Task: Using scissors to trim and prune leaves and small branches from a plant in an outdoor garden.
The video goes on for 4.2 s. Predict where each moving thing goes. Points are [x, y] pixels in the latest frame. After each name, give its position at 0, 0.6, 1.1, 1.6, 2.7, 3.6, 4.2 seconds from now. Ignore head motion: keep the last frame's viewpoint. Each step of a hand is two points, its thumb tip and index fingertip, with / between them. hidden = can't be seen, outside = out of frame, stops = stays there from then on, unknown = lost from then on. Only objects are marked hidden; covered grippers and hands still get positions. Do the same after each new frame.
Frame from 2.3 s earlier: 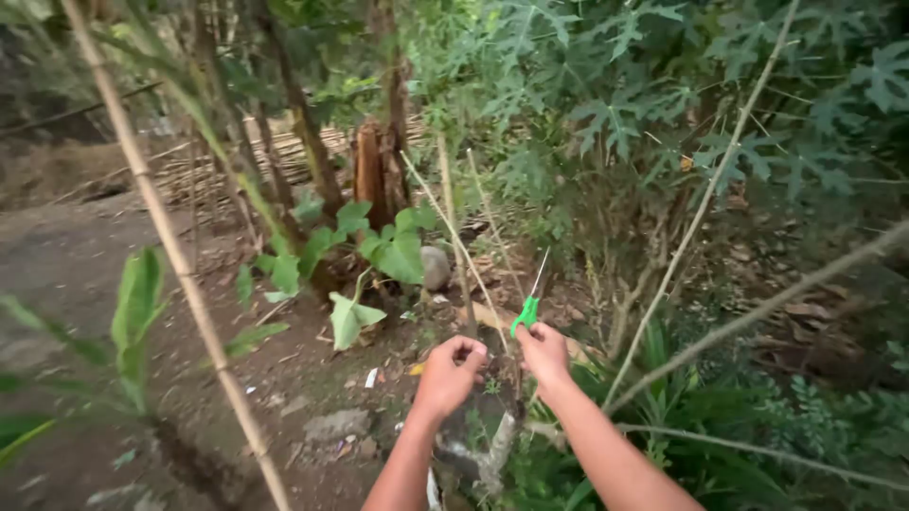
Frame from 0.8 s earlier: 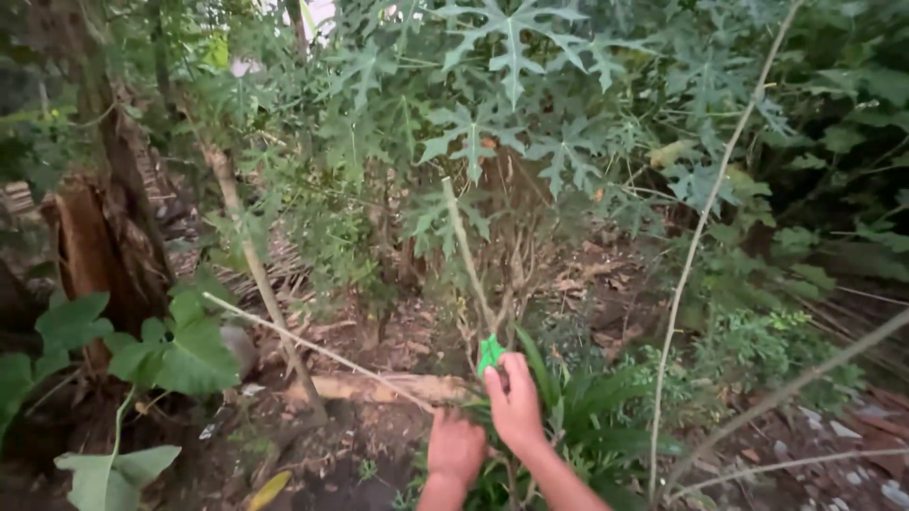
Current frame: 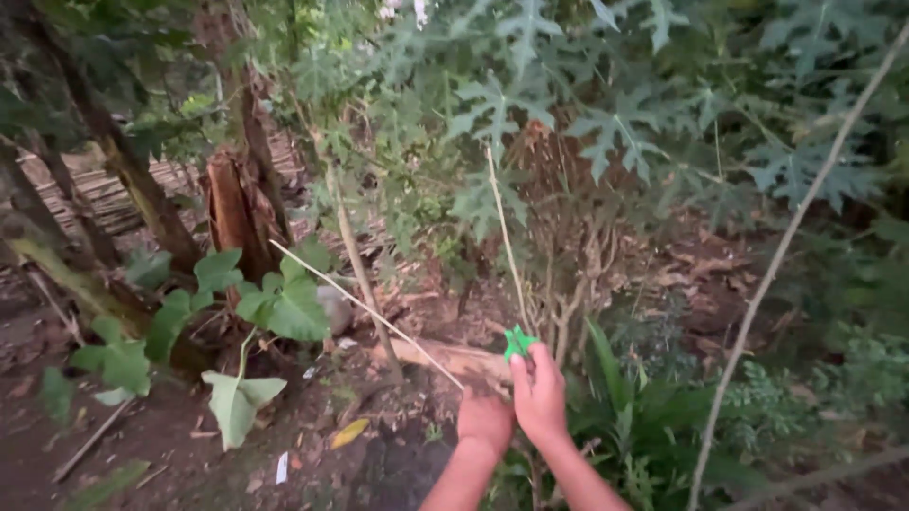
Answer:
green-handled scissors: [516, 341] [545, 348] [553, 336] [539, 338] [550, 347] [575, 424] [592, 481]
short thin bare branch: [506, 237] [506, 237] [506, 237] [506, 237] [506, 237] [494, 269] [528, 275]
long thin bare branch: [375, 315] [377, 304] [398, 312] [405, 315] [427, 289] [444, 297] [444, 297]
left hand: [502, 416]/[501, 413] [509, 422]/[505, 418] [520, 420]/[518, 420] [526, 422]/[525, 419] [526, 442]/[519, 427] [563, 391]/[561, 407] [585, 398]/[584, 390]
right hand: [515, 358]/[521, 358] [543, 366]/[549, 362] [550, 355]/[559, 351] [537, 356]/[551, 353] [543, 366]/[555, 361] [574, 455]/[582, 474] [583, 510]/outside

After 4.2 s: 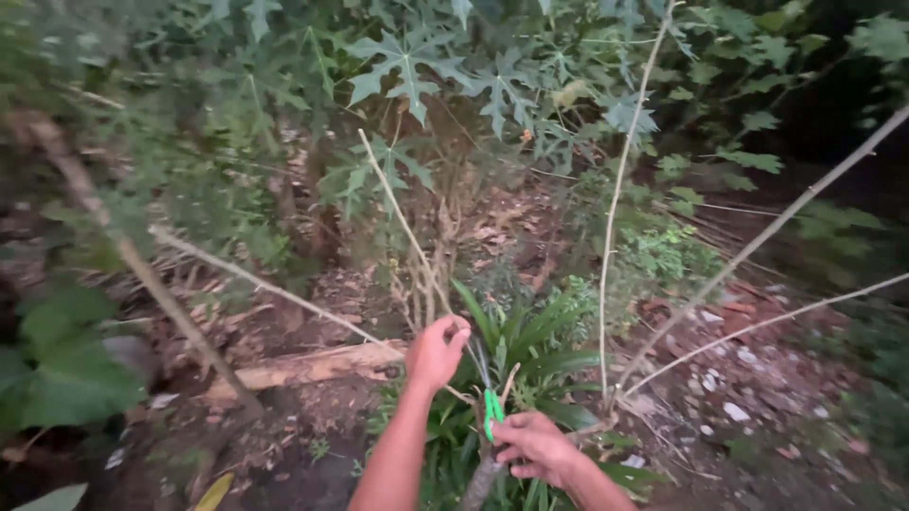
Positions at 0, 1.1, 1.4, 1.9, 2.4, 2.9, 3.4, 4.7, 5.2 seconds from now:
short thin bare branch: [406, 227] [323, 327] [318, 336] [320, 336] [327, 340] [327, 350] [327, 360] [348, 376] [351, 390]
long thin bare branch: [295, 299] [295, 299] [295, 299] [295, 299] [292, 292] [287, 305] [289, 319] [315, 294] [316, 316]
left hand: [466, 332]/[462, 326] [438, 340]/[449, 352] [434, 340]/[445, 351] [431, 341]/[442, 349] [428, 343]/[439, 352] [427, 345]/[437, 354] [425, 348]/[440, 362] [458, 365]/[469, 356] [460, 371]/[471, 361]
right hand: [492, 424]/[494, 437] [502, 397]/[480, 435] [477, 403]/[471, 433] [473, 396]/[468, 431] [475, 420]/[477, 439] [485, 397]/[485, 429] [485, 413]/[492, 435] [512, 383]/[500, 424] [500, 391]/[493, 427]

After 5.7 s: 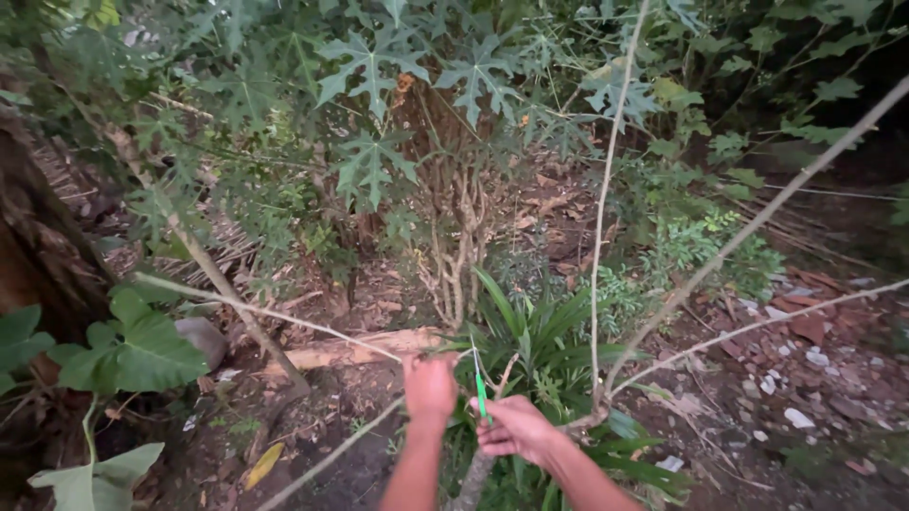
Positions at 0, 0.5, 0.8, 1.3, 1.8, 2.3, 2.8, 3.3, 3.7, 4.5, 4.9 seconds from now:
green-handled scissors: [480, 383] [479, 380] [479, 373] [475, 376] [474, 367] [473, 378] [480, 370] [481, 371] [474, 374] [476, 364] [475, 374]
short thin bare branch: [352, 440] [367, 456] [372, 460] [381, 484] [381, 487] [381, 492] [382, 497] hidden hidden hidden hidden
left hand: [444, 369]/[453, 363] [448, 374]/[456, 371] [449, 373]/[458, 370] [453, 369]/[456, 373] [459, 368]/[459, 374] [457, 368]/[457, 368] [457, 373]/[462, 374] [462, 369]/[465, 377] stops
right hand: [475, 399]/[482, 421] [480, 385]/[466, 423] [481, 374]/[473, 411] [471, 389]/[476, 416] [471, 379]/[476, 408] [468, 397]/[480, 418] [483, 365]/[467, 407] [479, 380]/[487, 405] [470, 392]/[486, 411] [473, 372]/[476, 403] [470, 394]/[487, 408]

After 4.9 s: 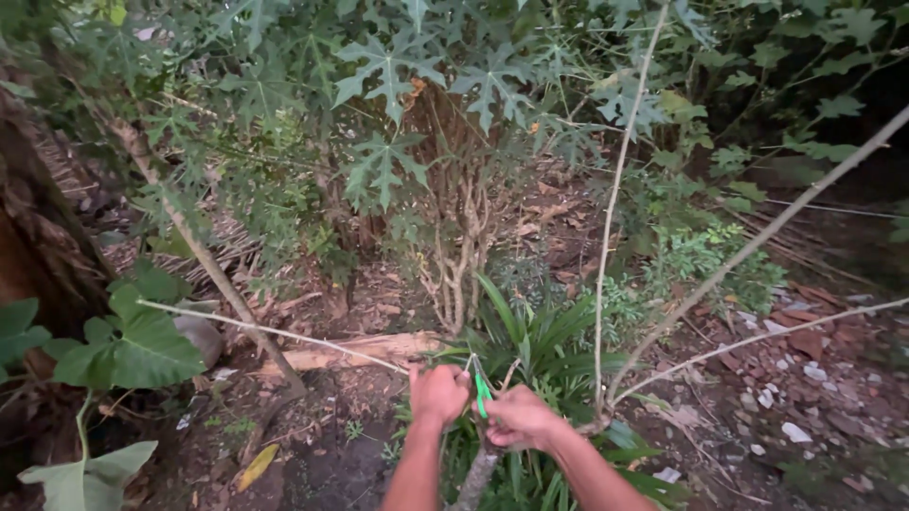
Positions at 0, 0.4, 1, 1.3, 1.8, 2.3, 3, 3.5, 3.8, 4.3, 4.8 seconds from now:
green-handled scissors: [480, 383] [485, 374] [483, 376] [486, 376] [469, 404] [458, 414] [457, 390] [463, 392] [466, 395] [466, 389] [460, 391]
short thin bare branch: hidden hidden hidden hidden [302, 426] [269, 445] [332, 485] hidden hidden hidden hidden
long thin bare branch: [287, 334] [291, 333] [287, 329] [300, 283] [290, 326] [264, 348] [289, 421] [335, 471] [340, 480] outside [308, 494]
left hand: [466, 375]/[465, 382] [467, 373]/[465, 381] [464, 372]/[461, 382] [458, 365]/[451, 359] [394, 352]/[403, 342] [409, 355]/[399, 360] [424, 352]/[412, 364] [426, 361]/[426, 370] [427, 369]/[427, 381] [439, 380]/[442, 392] [426, 381]/[425, 395]
right hand: [475, 404]/[492, 418] [483, 381]/[485, 413] [479, 392]/[493, 409] [484, 387]/[491, 414] [478, 415]/[471, 452] [470, 424]/[464, 468] [464, 388]/[443, 434] [456, 404]/[460, 432] [464, 406]/[470, 434] [469, 397]/[464, 429] [461, 393]/[458, 430]

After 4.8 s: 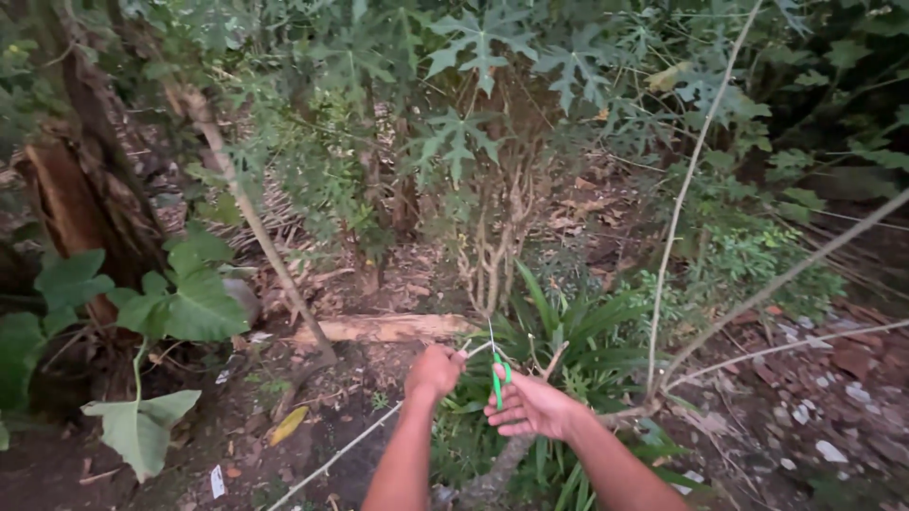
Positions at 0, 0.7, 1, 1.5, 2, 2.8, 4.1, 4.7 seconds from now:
green-handled scissors: [497, 365] [496, 367] [490, 361] [490, 366] [491, 367] [496, 372] [491, 381] [441, 333]
long thin bare branch: [348, 447] [359, 442] [369, 447] [373, 472] [370, 476] [365, 481] [375, 427] [410, 344]
left hand: [464, 354]/[461, 367] [463, 348]/[459, 353] [463, 348]/[457, 357] [468, 361]/[462, 361] [462, 351]/[459, 364] [461, 352]/[460, 366] [388, 412]/[385, 422] [411, 352]/[413, 357]
right hand: [499, 367]/[492, 402] [491, 385]/[505, 407] [484, 371]/[493, 396] [480, 381]/[498, 405] [486, 382]/[499, 397] [495, 387]/[502, 405] [487, 397]/[487, 416] [433, 363]/[427, 360]

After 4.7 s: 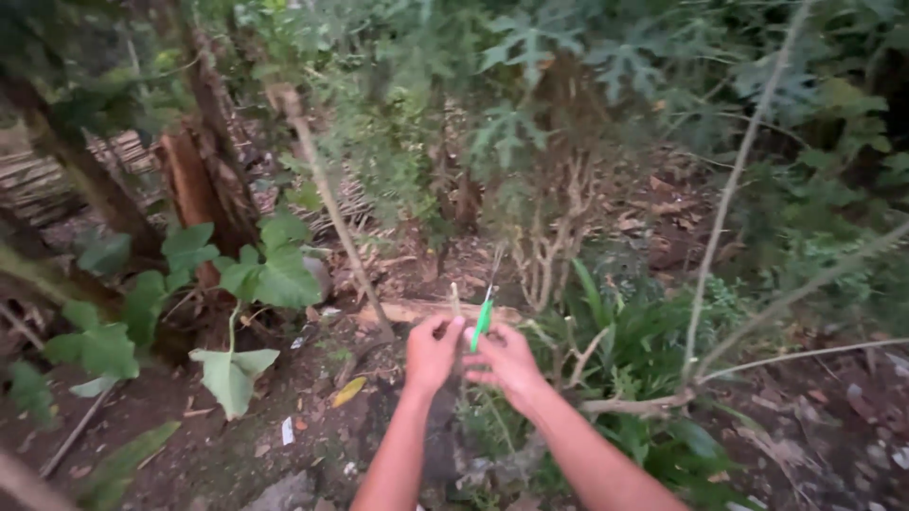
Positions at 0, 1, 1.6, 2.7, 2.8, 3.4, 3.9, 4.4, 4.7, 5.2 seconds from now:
green-handled scissors: [486, 308] [604, 261] [698, 225] [860, 179] [855, 180] [797, 194] [707, 227] [624, 204] [603, 192] [565, 161]
left hand: [458, 322]/[459, 327] [555, 278]/[549, 260] [650, 271]/[639, 251] [848, 286]/[821, 313] [842, 283]/[816, 312] [817, 295]/[795, 324] [755, 326]/[755, 323] [574, 231]/[578, 232] [551, 199]/[559, 201] [499, 109]/[496, 123]
right hand: [475, 333]/[471, 331] [582, 279]/[578, 284] [675, 239]/[675, 245] [865, 210]/outside [861, 210]/[906, 193] [799, 223]/[841, 213] [711, 260]/[747, 240] [611, 230]/[628, 244] [592, 217]/[608, 233] [556, 183]/[571, 200]

